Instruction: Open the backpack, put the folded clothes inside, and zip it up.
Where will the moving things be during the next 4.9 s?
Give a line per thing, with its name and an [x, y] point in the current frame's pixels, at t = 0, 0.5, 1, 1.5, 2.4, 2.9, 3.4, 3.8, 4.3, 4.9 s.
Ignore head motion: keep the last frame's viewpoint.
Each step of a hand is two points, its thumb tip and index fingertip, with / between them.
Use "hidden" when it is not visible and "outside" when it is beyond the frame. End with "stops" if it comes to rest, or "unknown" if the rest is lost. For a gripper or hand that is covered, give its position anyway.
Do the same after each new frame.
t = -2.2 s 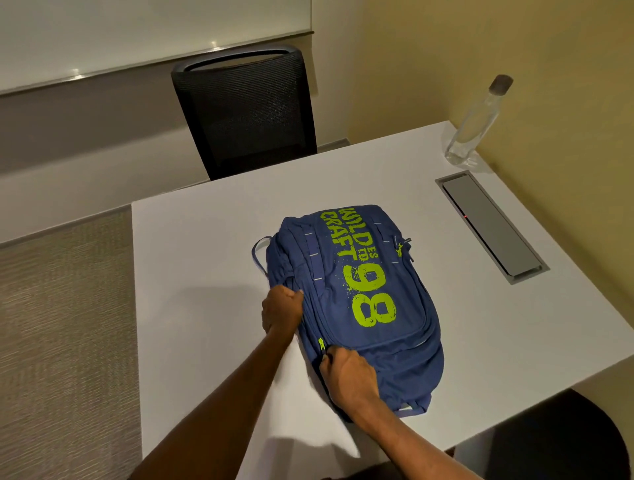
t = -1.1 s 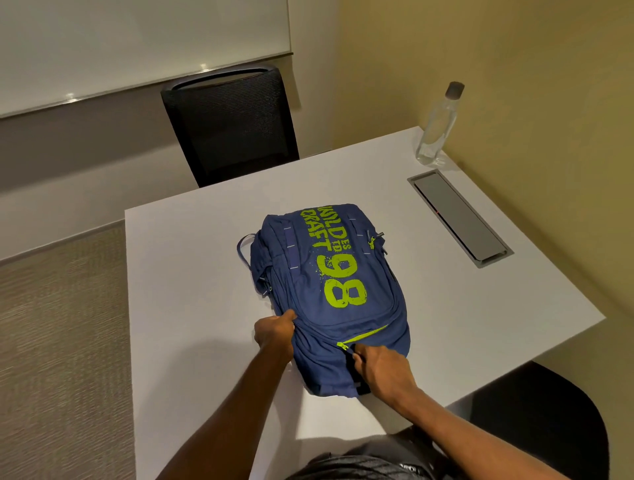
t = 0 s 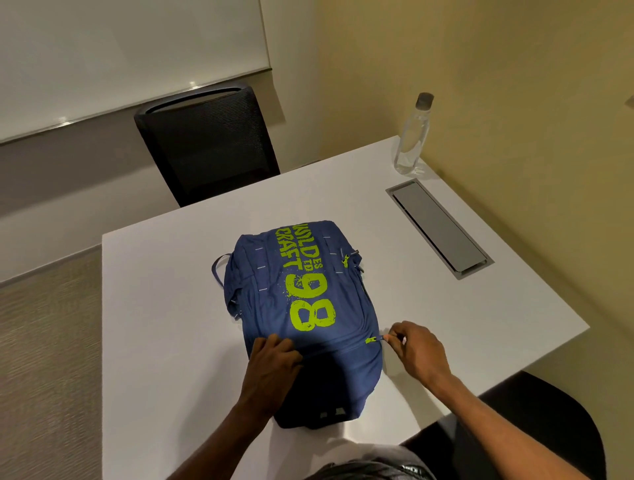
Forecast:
blue backpack with green lettering: [305, 317] [307, 309] [310, 309] [312, 308] [307, 308] [309, 307] [305, 314] [304, 310] [307, 301] [381, 261]
left hand: [303, 366]/[296, 367] [361, 358]/[355, 351] [360, 361]/[357, 359] [375, 313]/[363, 307] [371, 307]/[364, 315] [324, 273]/[321, 266] [267, 274]/[230, 287] [262, 276]/[240, 298] [270, 284]/[267, 288] [341, 239]/[322, 246]
right hand: [387, 335]/[397, 348] [370, 342]/[375, 343] [376, 306]/[379, 306] [375, 301]/[376, 299] [358, 262]/[357, 262] [343, 251]/[350, 243] [329, 258]/[362, 251] [328, 266]/[354, 270] [323, 269]/[341, 261] [392, 231]/[404, 210]

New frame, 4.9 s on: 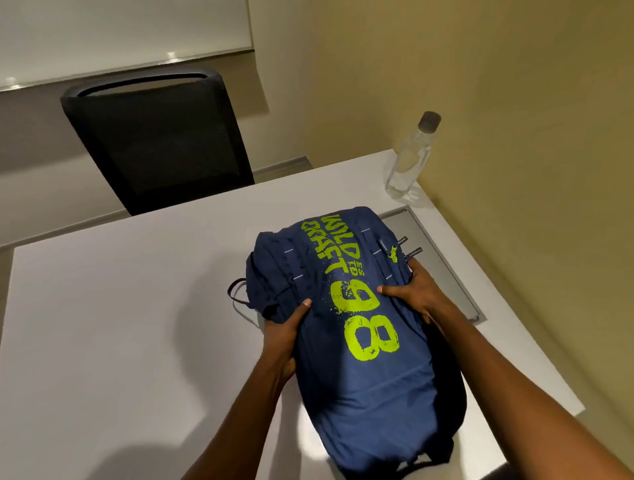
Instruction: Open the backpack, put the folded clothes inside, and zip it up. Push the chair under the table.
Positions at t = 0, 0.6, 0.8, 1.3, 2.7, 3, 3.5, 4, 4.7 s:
blue backpack with green lettering: [359, 332] [437, 302] [436, 306] [426, 302] [430, 309] stops
left hand: [312, 301]/[290, 295] [401, 271]/[370, 271] [406, 276]/[372, 279] [396, 288]/[362, 292] [195, 459]/[190, 427] outside/[191, 472] outside outside outside
right hand: [376, 290]/[392, 260] [453, 263]/[465, 239] [453, 268]/[466, 247] [454, 273]/[476, 256] [259, 456]/[285, 415] outside/[291, 474] outside outside outside

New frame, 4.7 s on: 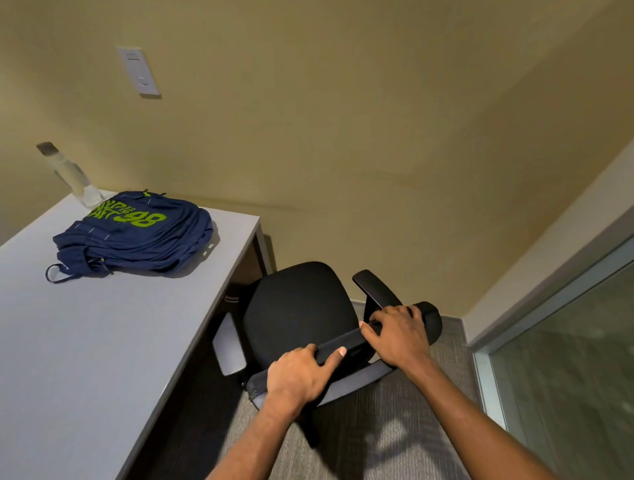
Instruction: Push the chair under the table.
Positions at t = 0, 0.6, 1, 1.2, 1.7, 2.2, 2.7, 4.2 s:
black office chair with armrests: [317, 336] [312, 341] [302, 358] [294, 367] [253, 409] [215, 456] outside [181, 401]
left hand: [343, 350]/[319, 354] [334, 378]/[308, 361] [320, 405]/[295, 380] [308, 422]/[284, 392] [260, 474]/[234, 448] outside outside [149, 414]/[143, 445]
right hand: [362, 321]/[372, 323] [359, 342]/[366, 353] [346, 368]/[354, 381] [334, 382]/[343, 396] [292, 427]/[301, 434] [243, 460]/[256, 461] [213, 450]/[229, 447] [160, 357]/[186, 358]

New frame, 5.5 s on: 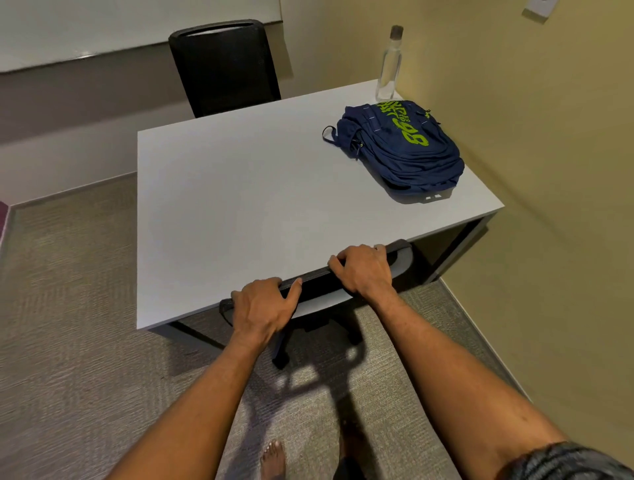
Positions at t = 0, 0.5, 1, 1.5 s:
left hand: [301, 280]/[281, 299] [294, 276]/[278, 290] [293, 275]/[277, 283] [283, 268]/[271, 273]
right hand: [333, 253]/[342, 272] [329, 252]/[339, 270] [329, 253]/[338, 272] [325, 250]/[331, 263]

